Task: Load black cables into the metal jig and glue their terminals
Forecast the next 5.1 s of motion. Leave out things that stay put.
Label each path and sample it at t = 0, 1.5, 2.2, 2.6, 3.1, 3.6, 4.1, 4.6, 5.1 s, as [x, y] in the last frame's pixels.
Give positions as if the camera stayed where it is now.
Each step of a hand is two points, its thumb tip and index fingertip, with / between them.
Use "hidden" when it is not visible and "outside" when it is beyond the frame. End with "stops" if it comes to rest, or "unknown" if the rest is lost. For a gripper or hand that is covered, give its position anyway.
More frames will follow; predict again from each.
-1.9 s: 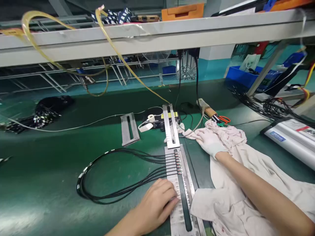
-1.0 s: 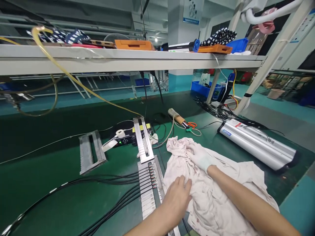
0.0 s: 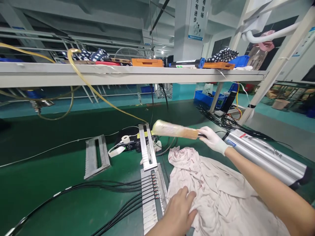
pale pink cloth: [217, 197] [214, 198] [202, 189] [201, 189] [205, 185] stops
tape-wrapped cardboard sleeve: [175, 130] [165, 134] stops
black glue syringe with green cap: [202, 135] [183, 142] stops
orange-handled scissors: hidden [176, 153] [162, 144] [164, 145] stops
left hand: [192, 214]/[196, 197] [196, 214]/[195, 196] [199, 213]/[194, 197] [169, 213]/[168, 198] [144, 173]/[143, 168] [142, 178]/[142, 170] [152, 202]/[147, 180] [112, 160]/[100, 160] [93, 174]/[89, 165]
right hand: [199, 137]/[195, 132] [177, 157]/[175, 152] [163, 144]/[165, 142] [171, 170]/[170, 161] [157, 182]/[157, 169] [160, 181]/[157, 173] [160, 178]/[158, 173] stops

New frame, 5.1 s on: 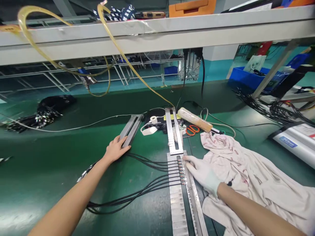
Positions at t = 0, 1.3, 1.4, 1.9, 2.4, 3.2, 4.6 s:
tape-wrapped cardboard sleeve: [194, 120] [194, 119] [195, 120] [194, 120] [193, 120] [194, 120] [195, 128]
black glue syringe with green cap: [216, 131] [213, 131] [214, 131] [213, 131] [213, 130] [218, 126] [256, 154]
left hand: [130, 145]/[126, 137] [162, 127]/[159, 118] [162, 129]/[159, 120] [150, 128]/[147, 122] [147, 126]/[144, 121] [160, 152]/[167, 142] [205, 128]/[200, 125]
right hand: [188, 163]/[183, 159] [210, 131]/[212, 127] [210, 131]/[211, 128] [209, 132]/[211, 127] [208, 132]/[211, 128] [214, 127]/[216, 123] [279, 144]/[248, 145]

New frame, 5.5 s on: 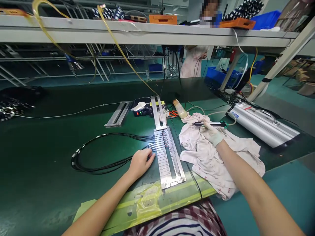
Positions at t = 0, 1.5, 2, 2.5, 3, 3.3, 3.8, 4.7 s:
black glue syringe with green cap: [209, 124] [183, 119] [183, 123] stops
left hand: [155, 155]/[150, 160] [158, 144]/[159, 135] stops
right hand: [203, 121]/[202, 121] [170, 126]/[171, 122] [170, 129]/[170, 125] stops

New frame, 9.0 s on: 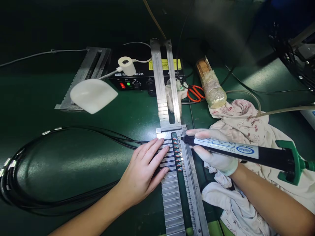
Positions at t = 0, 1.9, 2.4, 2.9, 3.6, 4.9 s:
black glue syringe with green cap: [239, 149] [222, 149] [224, 150] [225, 151] [236, 151] [239, 150]

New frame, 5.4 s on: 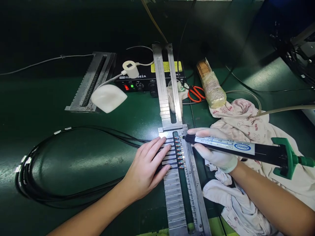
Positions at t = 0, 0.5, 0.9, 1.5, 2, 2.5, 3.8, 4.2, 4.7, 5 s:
black glue syringe with green cap: [237, 147] [238, 148] [245, 152] [241, 150] stops
right hand: [194, 142]/[197, 136] [195, 144]/[196, 138] [197, 146]/[199, 139] [195, 147]/[197, 141] [195, 147]/[197, 140] [194, 149]/[196, 140] [195, 149]/[195, 142] [195, 150]/[197, 142] [195, 146]/[197, 140] [195, 146]/[197, 139]

